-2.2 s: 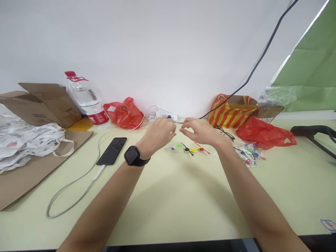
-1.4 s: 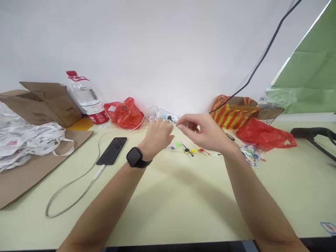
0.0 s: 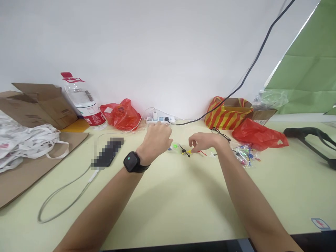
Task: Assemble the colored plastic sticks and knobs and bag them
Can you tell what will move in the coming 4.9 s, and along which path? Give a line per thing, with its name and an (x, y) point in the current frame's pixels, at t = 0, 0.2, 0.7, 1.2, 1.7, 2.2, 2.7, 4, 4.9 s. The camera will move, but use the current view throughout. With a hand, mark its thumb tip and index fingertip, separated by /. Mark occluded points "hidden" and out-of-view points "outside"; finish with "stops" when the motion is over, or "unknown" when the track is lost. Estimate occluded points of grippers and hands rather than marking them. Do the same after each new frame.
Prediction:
yellow plastic stick with knob: (189, 151) (190, 153) (191, 143) (187, 117) (177, 123) (173, 132) (168, 147) (167, 149) (167, 149)
black plastic stick with knob: (184, 150) (184, 150) (184, 150) (184, 150) (184, 150) (184, 150) (184, 150) (183, 145) (183, 122)
left hand: (171, 139)/(168, 139) (172, 139)/(167, 140) (165, 139)/(166, 136) (165, 136)/(165, 138) (168, 136)/(169, 140) (166, 136)/(165, 137) (166, 137)/(165, 139) (163, 137)/(163, 140) (166, 137)/(166, 139)
right hand: (193, 155)/(192, 151) (195, 158)/(194, 154) (194, 148)/(190, 144) (187, 120)/(190, 117) (172, 127)/(176, 127) (172, 128)/(175, 135) (171, 136)/(176, 143) (182, 144)/(181, 143) (188, 121)/(189, 121)

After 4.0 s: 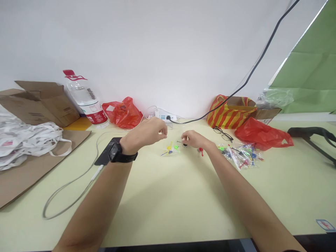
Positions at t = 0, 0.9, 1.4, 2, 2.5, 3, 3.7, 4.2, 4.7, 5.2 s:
small clear plastic bag: (170, 144) (169, 144) (170, 144) (170, 144) (175, 138) (182, 132) (174, 134) (178, 139) stops
yellow plastic stick with knob: (170, 148) (170, 148) (171, 147) (170, 147) (173, 142) (179, 139) (173, 137) (176, 142) stops
black plastic stick with knob: (185, 143) (185, 121) (180, 124) (168, 144) (169, 139) (176, 136) (167, 136) (171, 139) (173, 141) (173, 142)
red plastic stick with knob: (201, 150) (201, 150) (201, 150) (201, 150) (201, 150) (201, 150) (201, 149) (200, 121) (185, 124) (182, 139)
left hand: (165, 135)/(165, 139) (168, 136)/(167, 138) (170, 135)/(169, 138) (169, 135)/(169, 138) (170, 129)/(166, 131) (176, 123)/(172, 101) (181, 140)/(179, 138) (185, 148)/(182, 142) (185, 151)/(183, 141) (184, 148)/(182, 136)
right hand: (184, 142)/(183, 142) (190, 120)/(192, 120) (181, 120)/(183, 127) (172, 126)/(173, 139) (184, 125)/(184, 130) (189, 118)/(190, 123) (196, 142)/(197, 141) (203, 117)/(204, 115) (191, 120)/(185, 123) (185, 127)/(180, 128)

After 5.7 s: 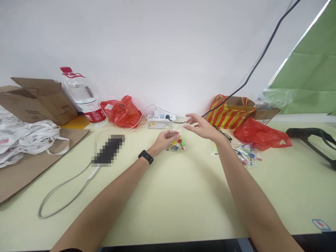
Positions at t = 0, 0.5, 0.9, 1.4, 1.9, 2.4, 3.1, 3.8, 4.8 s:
left hand: (181, 137)/(179, 134) (174, 130)/(173, 128) (169, 128)/(170, 127) (171, 130)/(170, 124) (171, 131)/(171, 128) (168, 128)/(169, 127) (171, 133)/(171, 129) (170, 128)/(170, 127) (175, 133)/(173, 134)
right hand: (185, 127)/(185, 118) (182, 130)/(181, 129) (185, 129)/(183, 127) (183, 125)/(183, 125) (177, 130)/(178, 131) (183, 128)/(181, 127) (179, 129)/(178, 129) (182, 129)/(180, 127) (179, 133)/(181, 136)

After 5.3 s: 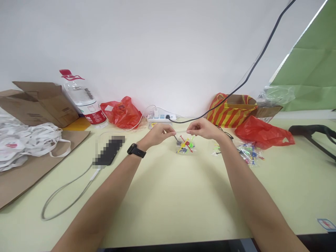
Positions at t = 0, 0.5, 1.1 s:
small clear plastic bag: (185, 143) (207, 144) (207, 143)
left hand: (176, 133)/(175, 136) (172, 141)/(172, 139) (174, 143)/(173, 135)
right hand: (188, 133)/(189, 135) (196, 139)/(202, 139) (179, 139)/(181, 132)

